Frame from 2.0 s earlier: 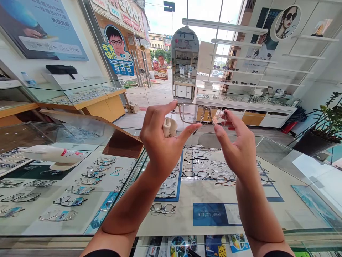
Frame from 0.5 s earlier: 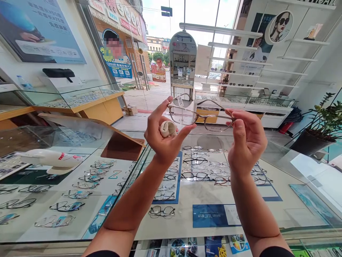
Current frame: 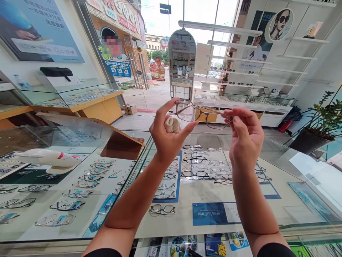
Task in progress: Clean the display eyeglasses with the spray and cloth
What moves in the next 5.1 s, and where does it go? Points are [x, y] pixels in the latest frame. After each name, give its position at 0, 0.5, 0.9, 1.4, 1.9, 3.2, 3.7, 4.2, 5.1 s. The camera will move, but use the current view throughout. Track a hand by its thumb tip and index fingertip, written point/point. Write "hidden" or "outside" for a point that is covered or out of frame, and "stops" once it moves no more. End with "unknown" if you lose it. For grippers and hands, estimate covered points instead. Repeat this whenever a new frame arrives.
thin-framed eyeglasses: [203, 114] [203, 126] [204, 129] [203, 119] [213, 127] hidden hidden hidden [197, 122]
beige cleaning cloth: [172, 125] [182, 129] [181, 131] [192, 134] [196, 133] [220, 149] hidden hidden [178, 126]
left hand: [198, 121]/[177, 101] [202, 134]/[194, 108] [203, 137]/[196, 110] [210, 129]/[206, 129] [210, 131]/[207, 132] [218, 155]/[217, 154] unknown
right hand: [235, 119]/[230, 109] [211, 128]/[208, 129] [209, 132]/[206, 136] [207, 126]/[205, 128] [215, 133]/[219, 136] [246, 129]/[264, 139] [247, 133]/[263, 140] [248, 139]/[254, 144] [199, 130]/[200, 133]

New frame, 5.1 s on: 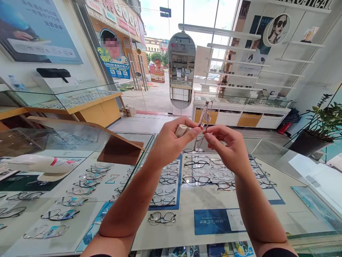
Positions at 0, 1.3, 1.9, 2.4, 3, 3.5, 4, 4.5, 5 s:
thin-framed eyeglasses: [202, 126] [201, 121] [205, 120] [213, 117] [220, 116] [231, 114] [219, 120] [208, 126] [199, 129]
beige cleaning cloth: [182, 131] [183, 130] [187, 132] [185, 127] [173, 160] stops
small white spray bottle: hidden hidden hidden hidden hidden [163, 139] [173, 115] [182, 125] [186, 132]
left hand: [202, 129]/[197, 132] [203, 126]/[197, 128] [207, 127]/[203, 129] [191, 127]/[195, 126] [177, 143]/[171, 143] [173, 145]/[165, 140] [179, 125]/[177, 121] [175, 102]/[187, 131] [193, 117]/[191, 132]
right hand: [204, 135]/[204, 138] [221, 132]/[235, 104] [199, 140]/[198, 121] [206, 134]/[204, 122] [212, 134]/[209, 121] [223, 131]/[218, 119] [216, 130]/[210, 121] [206, 134]/[199, 131] [198, 135]/[191, 135]

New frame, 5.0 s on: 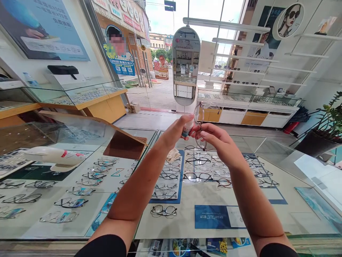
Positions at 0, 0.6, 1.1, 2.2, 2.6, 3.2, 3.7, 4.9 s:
thin-framed eyeglasses: [200, 126] [211, 117] [210, 118] [211, 117] [218, 119] [233, 151] [234, 166] outside
beige cleaning cloth: [173, 156] [173, 156] [173, 156] [173, 156] [174, 159] [168, 172] [182, 236] hidden
small white spray bottle: [187, 128] [192, 135] [188, 126] [170, 130] [173, 136] stops
left hand: [194, 114]/[192, 129] [203, 122]/[194, 138] [194, 113]/[191, 128] [177, 133]/[167, 129] [179, 147]/[174, 141] [174, 147]/[173, 145] [174, 160]/[176, 157] outside/[197, 249]
right hand: [199, 132]/[192, 132] [210, 119]/[203, 119] [212, 117]/[204, 118] [212, 117]/[204, 118] [219, 120]/[209, 119] [235, 161]/[218, 150] [237, 178]/[218, 165] outside

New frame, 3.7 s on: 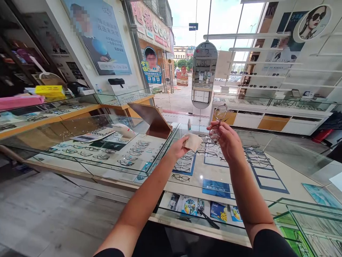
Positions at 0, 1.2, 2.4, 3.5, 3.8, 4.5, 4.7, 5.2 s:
thin-framed eyeglasses: [219, 123] [208, 148] [202, 155] [203, 159] [200, 161] [218, 144] stops
beige cleaning cloth: [193, 142] [176, 189] [177, 219] [183, 188] [177, 201] [169, 215] [171, 226] hidden
left hand: [190, 137]/[191, 136] [206, 141]/[198, 142] [206, 158]/[206, 148] [207, 148]/[207, 140] [195, 137]/[201, 144] [194, 138]/[199, 140] [201, 146]/[206, 149] [201, 152]/[204, 158]
right hand: [219, 127]/[212, 124] [207, 149]/[201, 150] [201, 163]/[196, 165] [202, 161]/[196, 166] [197, 165]/[193, 173] [220, 146]/[210, 145] [218, 147]/[208, 145] [217, 146]/[207, 140]

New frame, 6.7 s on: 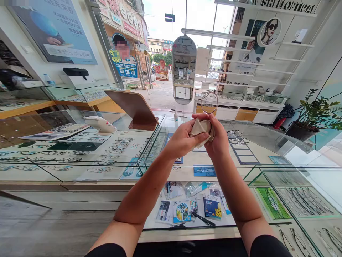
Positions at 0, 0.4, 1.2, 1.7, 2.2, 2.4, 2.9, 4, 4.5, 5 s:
thin-framed eyeglasses: [208, 113] [209, 112] [206, 113] [208, 113] [207, 119] [206, 124] [203, 127] [197, 109] stops
beige cleaning cloth: [201, 131] [203, 130] [198, 129] [196, 128] [165, 115] [174, 123] [180, 128] [167, 118] [167, 119] [169, 121]
left hand: [214, 136]/[208, 129] [214, 128]/[210, 122] [210, 134]/[201, 132] [202, 119]/[193, 134] [179, 109]/[174, 125] [199, 128]/[184, 120] [204, 136]/[197, 113] [189, 115]/[178, 102] [190, 113]/[177, 103] [188, 117]/[175, 101]
right hand: [210, 114]/[197, 117] [210, 113]/[196, 115] [207, 114]/[195, 115] [207, 116]/[194, 116] [209, 119]/[198, 127] [207, 122]/[199, 135] [208, 127]/[204, 136] [210, 119]/[216, 108] [212, 118]/[219, 107] [210, 118]/[214, 108]

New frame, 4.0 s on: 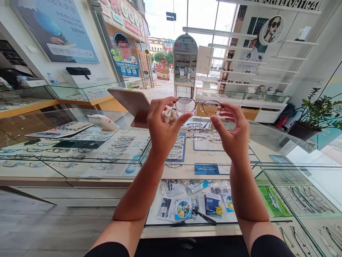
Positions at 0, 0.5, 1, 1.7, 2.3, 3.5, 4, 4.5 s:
thin-framed eyeglasses: [199, 107] [199, 105] [197, 106] [198, 104] [193, 105] [197, 109] [201, 125] [195, 140]
beige cleaning cloth: [170, 116] [170, 116] [172, 118] [172, 116] [169, 117] [176, 116] [181, 119] [185, 130]
left hand: [191, 112]/[180, 100] [192, 110]/[179, 100] [190, 114]/[177, 99] [190, 110]/[176, 97] [189, 110]/[170, 96] [194, 113]/[178, 97] [198, 122]/[194, 105] [197, 132]/[202, 129]
right hand: [212, 117]/[217, 106] [214, 115]/[220, 105] [211, 116]/[215, 106] [212, 116]/[220, 101] [212, 115]/[214, 104] [219, 111]/[219, 111] [211, 120]/[207, 121] [201, 136]/[193, 137]

